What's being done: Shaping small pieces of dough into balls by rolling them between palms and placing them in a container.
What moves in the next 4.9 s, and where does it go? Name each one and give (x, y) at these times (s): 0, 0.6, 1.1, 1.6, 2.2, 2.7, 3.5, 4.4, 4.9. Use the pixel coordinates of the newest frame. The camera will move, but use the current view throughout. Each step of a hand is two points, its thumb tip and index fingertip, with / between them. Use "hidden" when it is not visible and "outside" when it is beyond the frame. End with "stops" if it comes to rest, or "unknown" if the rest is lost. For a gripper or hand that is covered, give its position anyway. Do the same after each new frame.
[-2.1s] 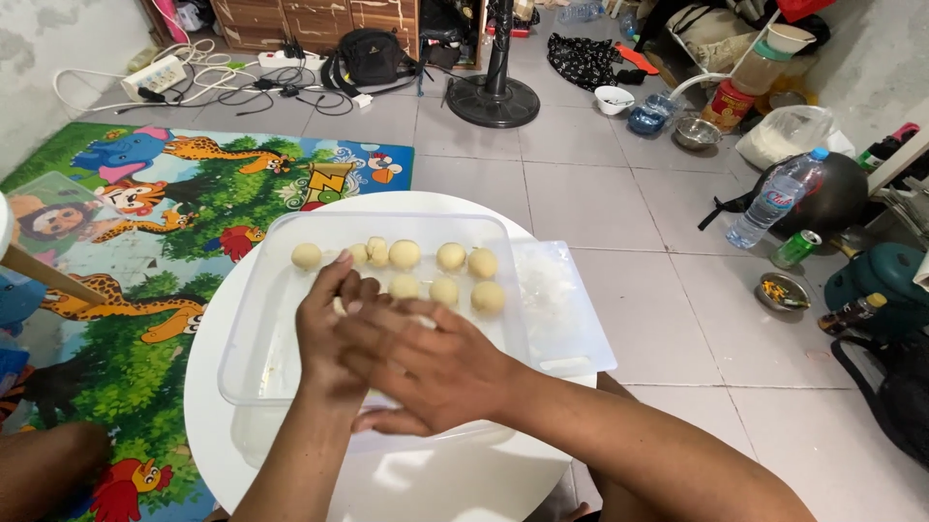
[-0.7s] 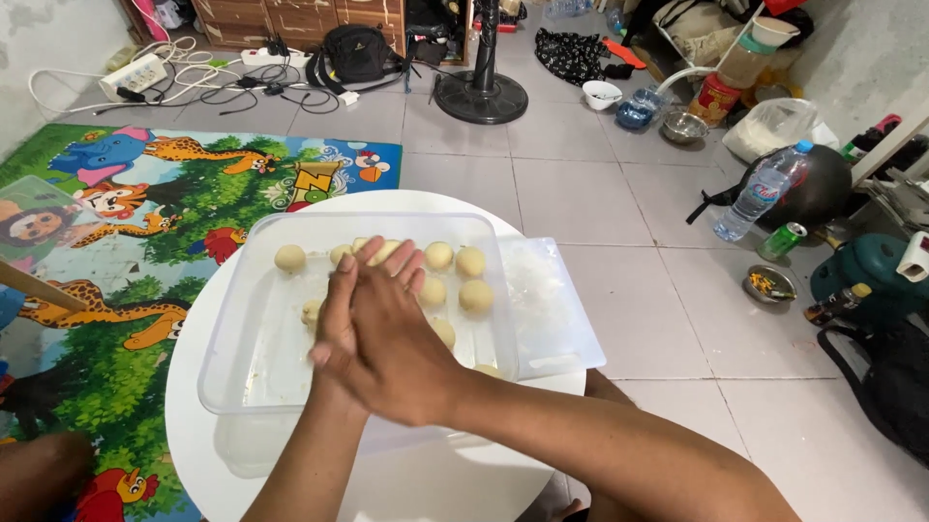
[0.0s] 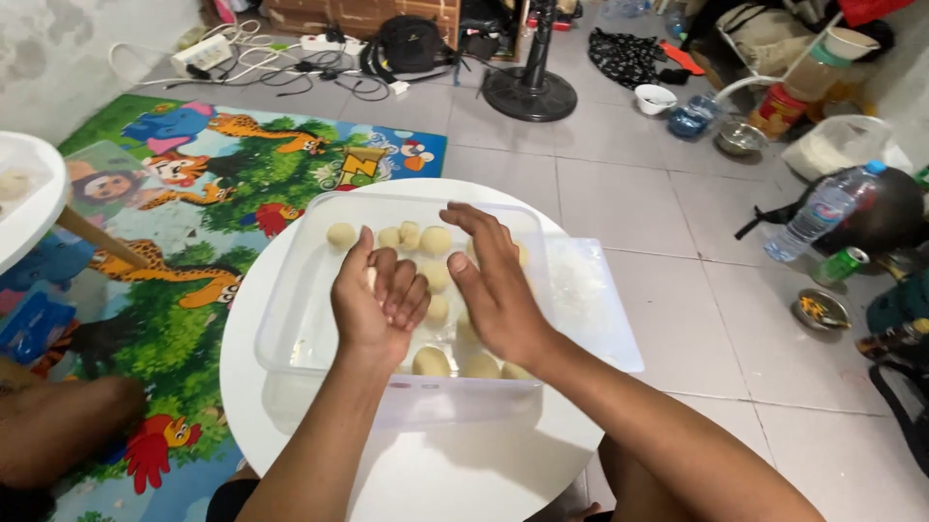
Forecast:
pale dough ball: (373, 280) (436, 272) (472, 285) (454, 288) (468, 273) (455, 274) (433, 277) (426, 266) (448, 279)
left hand: (354, 226)/(371, 298) (431, 261)/(442, 253) (452, 272)/(477, 280) (443, 256)/(462, 297) (440, 266)/(451, 257) (405, 247)/(451, 262) (415, 243)/(443, 242) (427, 258)/(435, 247) (457, 275)/(472, 269)
right hand: (455, 255)/(440, 211) (426, 305)/(430, 226) (455, 309)/(454, 273) (470, 281)/(459, 270) (495, 307)/(468, 208) (455, 258)/(481, 281) (420, 315)/(436, 233) (432, 296)/(436, 263) (464, 286)/(462, 284)

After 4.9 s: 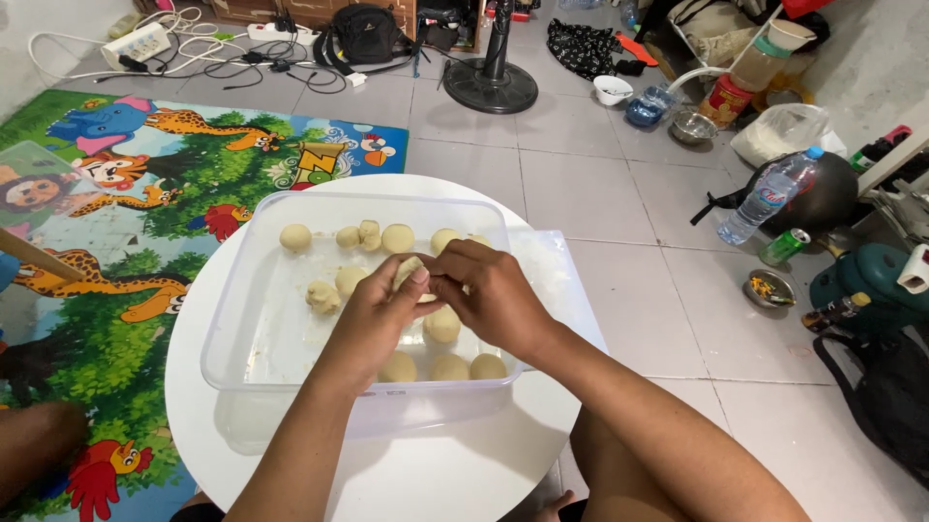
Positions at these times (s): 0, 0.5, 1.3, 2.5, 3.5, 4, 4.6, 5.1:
pale dough ball: (412, 277) (398, 286) (407, 302) (410, 347) (388, 297) (389, 309) (384, 299) (388, 285)
left hand: (422, 272)/(437, 265) (373, 247)/(414, 264) (411, 273)/(428, 285) (439, 332)/(445, 370) (374, 248)/(416, 284) (389, 257)/(417, 289) (357, 241)/(415, 268) (371, 254)/(401, 268)
right hand: (430, 283)/(427, 281) (408, 304)/(405, 273) (414, 304)/(443, 275) (430, 334)/(437, 330) (387, 349)/(374, 273) (391, 301)/(401, 295) (373, 319)/(375, 270) (381, 324)/(390, 236)

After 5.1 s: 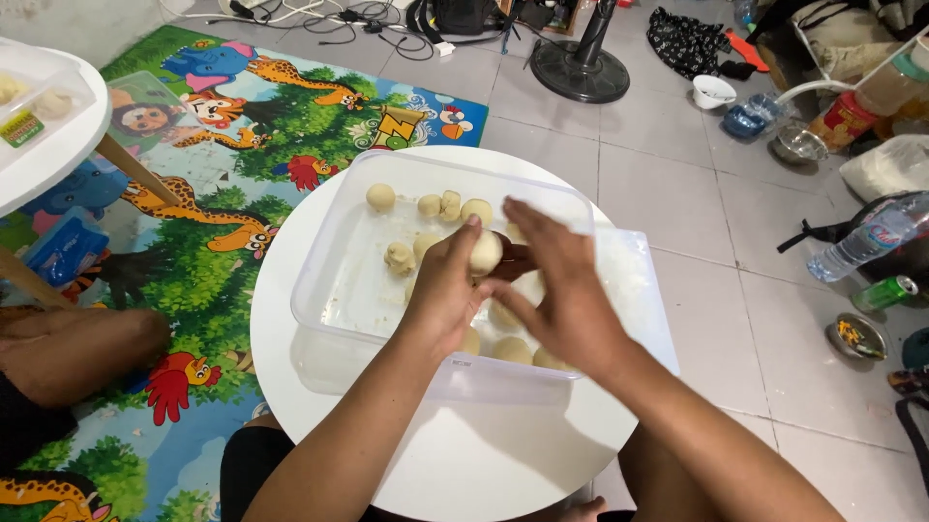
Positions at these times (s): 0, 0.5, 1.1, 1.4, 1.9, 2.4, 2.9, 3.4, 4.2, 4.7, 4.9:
pale dough ball: (483, 252) (468, 277) (456, 275) hidden hidden hidden (461, 247) (439, 260) (467, 267) (483, 271) (494, 248)
left hand: (475, 218)/(498, 238) (470, 200)/(491, 197) (449, 197)/(499, 183) (411, 209)/(468, 207) (458, 211)/(503, 219) (448, 235)/(497, 211) (441, 203)/(432, 165) (438, 204)/(461, 172) (433, 216)/(507, 227) (449, 211)/(493, 221) (481, 219)/(509, 229)
right hand: (478, 289)/(507, 203) (468, 303)/(459, 254) (438, 347)/(441, 231) (421, 329)/(430, 273) (476, 236)/(471, 266) (448, 257)/(468, 198) (464, 271)/(470, 214) (413, 326)/(441, 226) (456, 301)/(441, 272) (481, 262)/(481, 254) (491, 237)/(495, 227)

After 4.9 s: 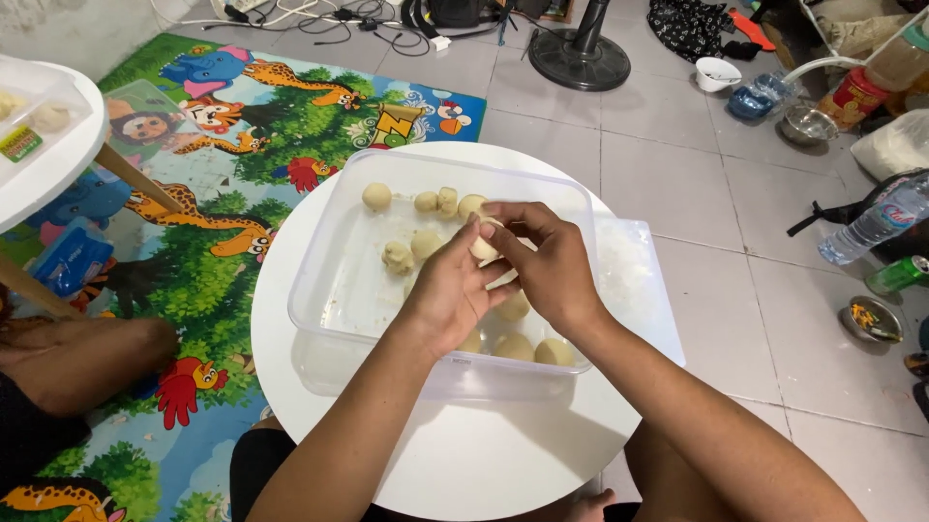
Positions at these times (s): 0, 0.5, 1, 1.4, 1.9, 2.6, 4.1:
pale dough ball: (486, 241) (492, 247) (486, 270) (499, 303) (466, 246) (475, 244) (443, 268)
left hand: (472, 212)/(502, 221) (469, 204)/(517, 221) (479, 216)/(511, 262) (522, 271)/(511, 308) (444, 197)/(488, 225) (446, 199)/(506, 223) (438, 202)/(470, 171)
right hand: (482, 230)/(487, 219) (500, 244)/(498, 224) (495, 266)/(486, 249) (499, 293)/(508, 267) (477, 265)/(467, 217) (476, 268)/(469, 210) (424, 306)/(439, 240)

